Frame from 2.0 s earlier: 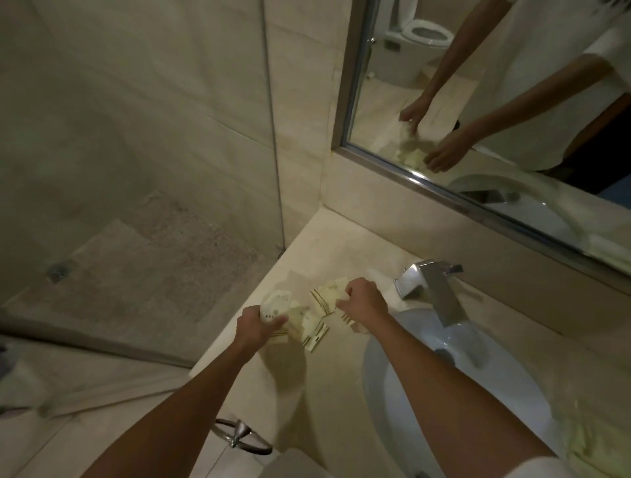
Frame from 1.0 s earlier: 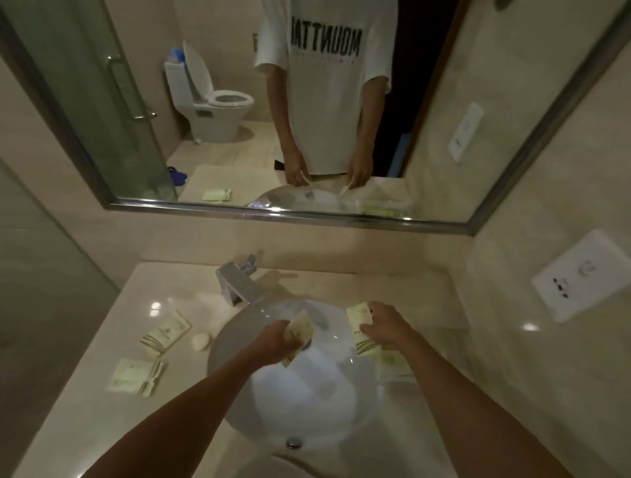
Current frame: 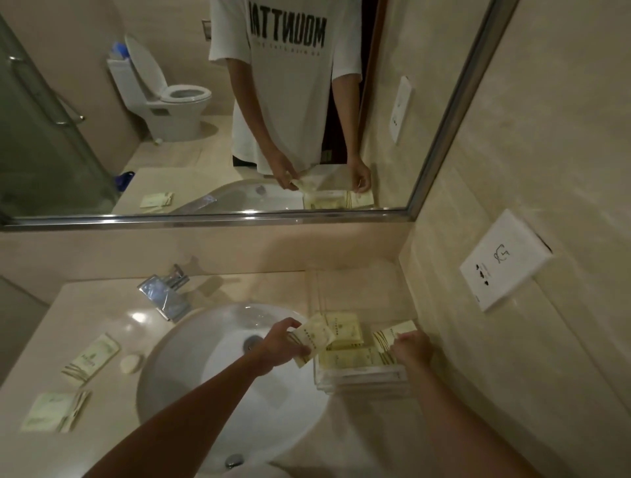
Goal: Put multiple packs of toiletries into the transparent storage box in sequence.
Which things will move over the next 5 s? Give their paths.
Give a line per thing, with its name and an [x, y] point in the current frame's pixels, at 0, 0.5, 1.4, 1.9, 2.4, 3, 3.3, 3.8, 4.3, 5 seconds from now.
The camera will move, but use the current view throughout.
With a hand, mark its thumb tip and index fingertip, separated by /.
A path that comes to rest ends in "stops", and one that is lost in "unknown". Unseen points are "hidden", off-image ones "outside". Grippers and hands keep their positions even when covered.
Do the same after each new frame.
pale yellow toiletry packet: [395, 335] [384, 330] [381, 332] [379, 330] hidden hidden hidden hidden hidden hidden
pale yellow toiletry packet: [312, 338] [322, 331] [325, 337] [340, 339] [381, 335] stops
left hand: [307, 354]/[300, 335] [318, 343]/[312, 332] [317, 349]/[312, 334] [330, 349]/[323, 332] [374, 345]/[369, 350] [379, 338]/[374, 347] [375, 332]/[377, 341] [340, 338]/[339, 343] [233, 346]/[229, 353] [78, 420]/[84, 406]
right hand: [391, 346]/[393, 340] [380, 342]/[384, 338] [380, 341]/[399, 332] [398, 332]/[404, 326] [413, 318]/[413, 317] [411, 321]/[411, 319] [408, 326]/[408, 324] [391, 323]/[394, 323] [313, 320]/[314, 317] [162, 367]/[167, 364]

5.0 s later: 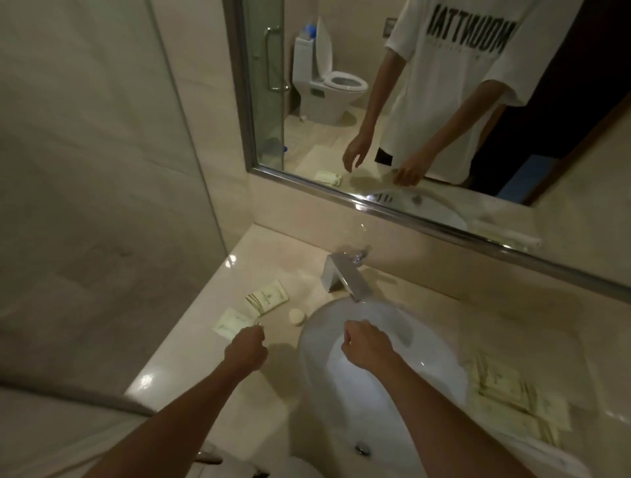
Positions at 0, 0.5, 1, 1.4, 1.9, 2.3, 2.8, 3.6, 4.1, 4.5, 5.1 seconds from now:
pale yellow toiletry packet: [267, 297] [267, 297] [261, 301] [262, 301] [315, 299] [404, 363] [561, 416] [559, 410] [551, 400] [582, 413] hidden
pale yellow toiletry packet: [235, 324] [237, 327] [235, 329] [227, 326] [269, 312] [344, 342] [424, 365] [460, 362] [466, 365] [532, 390] [558, 413]
left hand: [262, 347]/[264, 337] [234, 338]/[240, 310] [230, 334]/[228, 309] [220, 325]/[215, 312] [261, 311]/[260, 300] [338, 339]/[342, 326] [422, 369]/[424, 349] [468, 364]/[466, 357] [474, 367]/[473, 361] [533, 392]/[534, 389] [526, 417]/[550, 416]
right hand: [346, 339]/[347, 338] [292, 322]/[297, 321] [270, 300]/[259, 286] [261, 299]/[262, 289] [309, 299]/[311, 274] [412, 353]/[414, 351] [537, 431]/[535, 426] [556, 415]/[567, 413] [552, 408]/[565, 414] [604, 436]/[614, 436] [609, 454]/[609, 449]

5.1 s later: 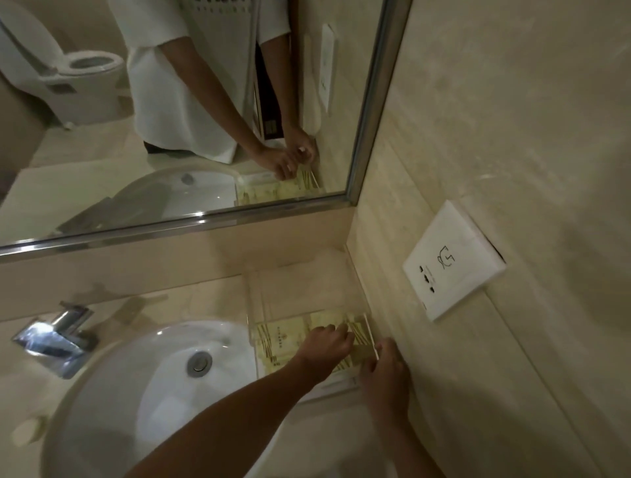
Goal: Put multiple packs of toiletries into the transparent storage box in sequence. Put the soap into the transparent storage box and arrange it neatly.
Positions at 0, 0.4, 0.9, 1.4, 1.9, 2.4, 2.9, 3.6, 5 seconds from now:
pale yellow toiletry packet: [350, 331] [338, 327] stops
small round white soap: [28, 431] [28, 431] [28, 431] [28, 431] [28, 431] [28, 431] [28, 430] [59, 425] [346, 357]
left hand: [315, 362]/[332, 348] [318, 338]/[324, 333] [320, 347]/[323, 342] [249, 353]/[254, 350] [126, 438]/[129, 434] outside outside outside [234, 395]/[241, 390]
right hand: [373, 355]/[374, 349] [366, 360]/[367, 349] [364, 353]/[362, 348] [335, 348]/[331, 352] [223, 390]/[219, 388] [73, 458]/[79, 437] [2, 458]/[0, 426] [31, 442]/[32, 418] [337, 372]/[342, 351]

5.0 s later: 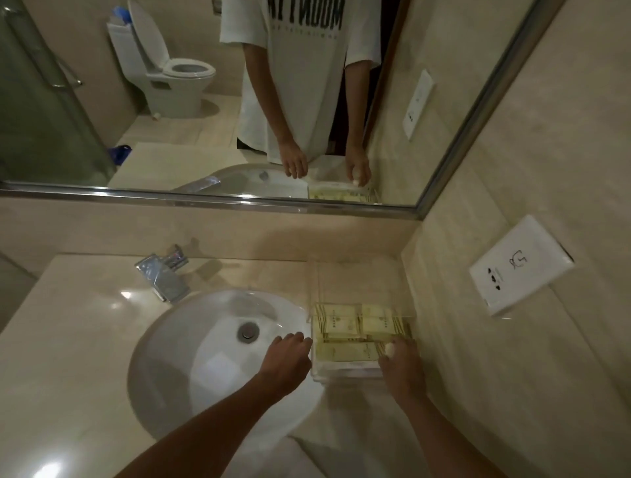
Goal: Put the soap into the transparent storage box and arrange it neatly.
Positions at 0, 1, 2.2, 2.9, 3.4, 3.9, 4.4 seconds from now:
pale yellow toiletry packet: [381, 320] [381, 320] [383, 316] [386, 307] [394, 297] [400, 283] [400, 283]
left hand: [298, 351]/[302, 349] [308, 346]/[311, 343] [329, 352]/[342, 336] [342, 357]/[358, 340] [358, 356]/[366, 331] [339, 384]/[347, 356] [335, 375]/[341, 347]
right hand: [383, 357]/[390, 341] [394, 353]/[402, 342] [390, 349]/[386, 325] [387, 342]/[390, 329] [387, 341]/[390, 324] [377, 360]/[382, 350] [370, 362]/[370, 339]

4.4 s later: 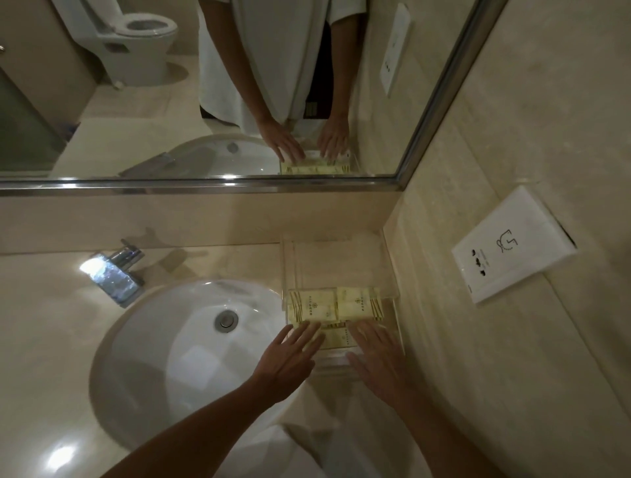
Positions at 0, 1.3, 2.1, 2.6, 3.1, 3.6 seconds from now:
transparent storage box drawer: [342, 332] [342, 332] [342, 331] [340, 313] [340, 308] [337, 289]
left hand: [312, 366]/[318, 336] [320, 375]/[326, 338] [309, 380]/[319, 329] [304, 357]/[322, 309] [304, 357]/[317, 309] [306, 338]/[312, 300]
right hand: [349, 350]/[349, 325] [344, 367]/[350, 335] [366, 383]/[351, 334] [363, 355]/[347, 310] [360, 348]/[349, 299] [363, 334]/[361, 299]

